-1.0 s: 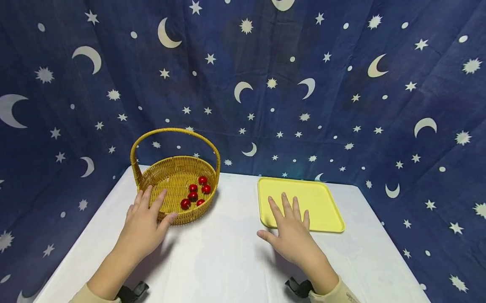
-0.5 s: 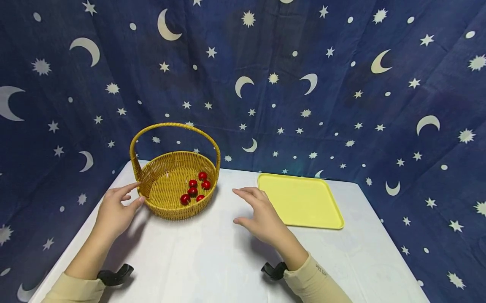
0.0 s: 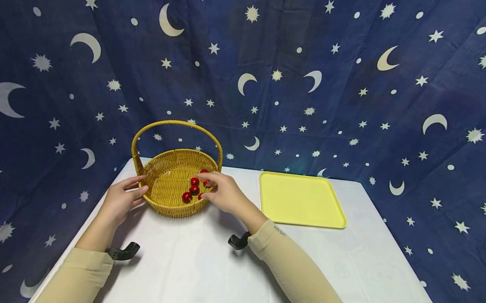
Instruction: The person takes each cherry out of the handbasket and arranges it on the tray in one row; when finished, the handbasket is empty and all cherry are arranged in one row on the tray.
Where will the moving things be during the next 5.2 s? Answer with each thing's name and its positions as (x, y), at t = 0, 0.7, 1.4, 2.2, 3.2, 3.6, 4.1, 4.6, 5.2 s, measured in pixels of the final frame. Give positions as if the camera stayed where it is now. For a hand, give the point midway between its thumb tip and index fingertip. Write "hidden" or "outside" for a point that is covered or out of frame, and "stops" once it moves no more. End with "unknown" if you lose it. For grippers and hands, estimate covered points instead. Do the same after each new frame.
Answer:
red cherry: (187, 197) (187, 197) (179, 197) (235, 187) (266, 185) stops
right hand: (198, 187) (184, 194) (179, 198) (236, 189) (268, 186) (268, 182) (263, 172) (219, 183) (183, 184)

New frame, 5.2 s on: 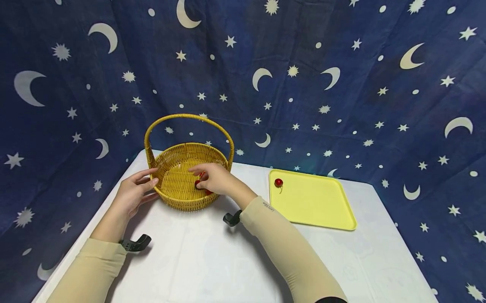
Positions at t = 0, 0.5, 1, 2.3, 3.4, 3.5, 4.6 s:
red cherry: (198, 183) (199, 184) (196, 184) (280, 182) (289, 185) stops
right hand: (193, 179) (197, 184) (194, 187) (280, 184) (288, 186) stops

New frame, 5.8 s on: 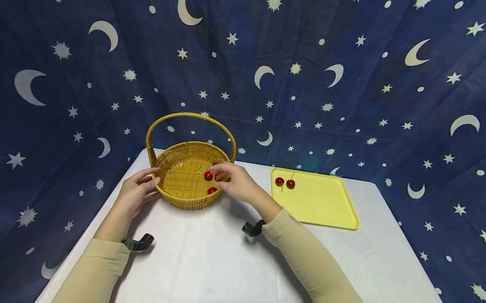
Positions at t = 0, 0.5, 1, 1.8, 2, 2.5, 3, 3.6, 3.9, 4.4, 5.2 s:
red cherry: (208, 175) (208, 175) (198, 173) (193, 180) (192, 181) (195, 173) (248, 185) (301, 184) stops
right hand: (212, 178) (201, 170) (202, 171) (190, 181) (188, 184) (192, 175) (246, 187) (301, 184) (304, 185) (302, 185) (303, 179)

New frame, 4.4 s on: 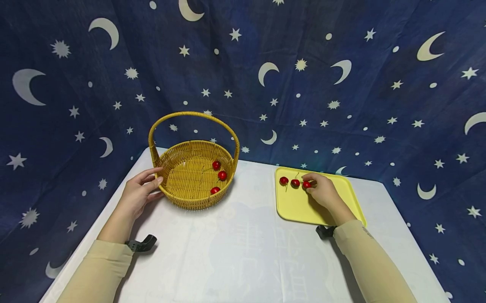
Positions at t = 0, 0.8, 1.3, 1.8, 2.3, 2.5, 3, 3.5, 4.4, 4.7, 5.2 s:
red cherry: (215, 190) (215, 190) (215, 190) (215, 190) (215, 190) (214, 191) (211, 192) (210, 192) (212, 175) (236, 182) (299, 191)
right hand: (307, 185) (308, 179) (261, 185) (212, 178) (204, 184) (208, 191) (207, 192) (206, 196) (209, 179) (233, 184) (299, 191)

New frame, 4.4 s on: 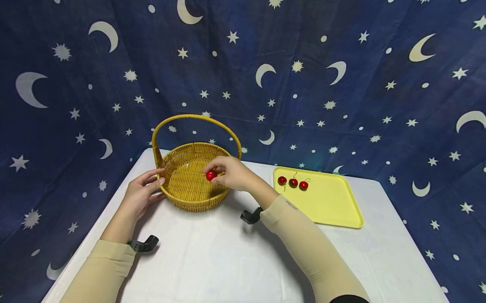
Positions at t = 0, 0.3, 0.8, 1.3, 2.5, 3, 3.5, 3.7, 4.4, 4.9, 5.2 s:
red cherry: (211, 175) (235, 181) (297, 189) (319, 187) (316, 188) stops
red cherry: (217, 167) (217, 167) (217, 167) (217, 167) (217, 167) (217, 167) (217, 167) (217, 167) (211, 170) (206, 172) (204, 173)
right hand: (208, 179) (232, 184) (297, 190) (321, 188) (319, 188) (318, 182) (268, 185) (239, 185) (203, 161) (204, 162) (203, 170)

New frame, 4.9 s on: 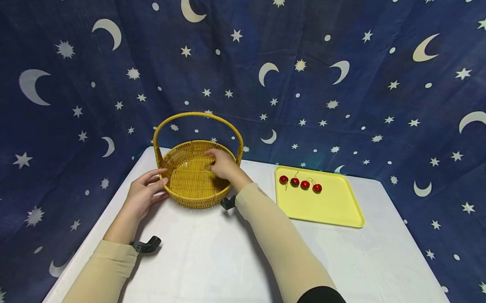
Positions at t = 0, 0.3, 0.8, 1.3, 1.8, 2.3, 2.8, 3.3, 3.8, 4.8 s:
red cherry: (209, 171) (206, 172) (202, 175) (206, 169) (239, 187) (317, 187) (329, 189) stops
right hand: (206, 161) (205, 169) (200, 179) (204, 173) (238, 191) (316, 191) (331, 191) (330, 190) (329, 189) (267, 179)

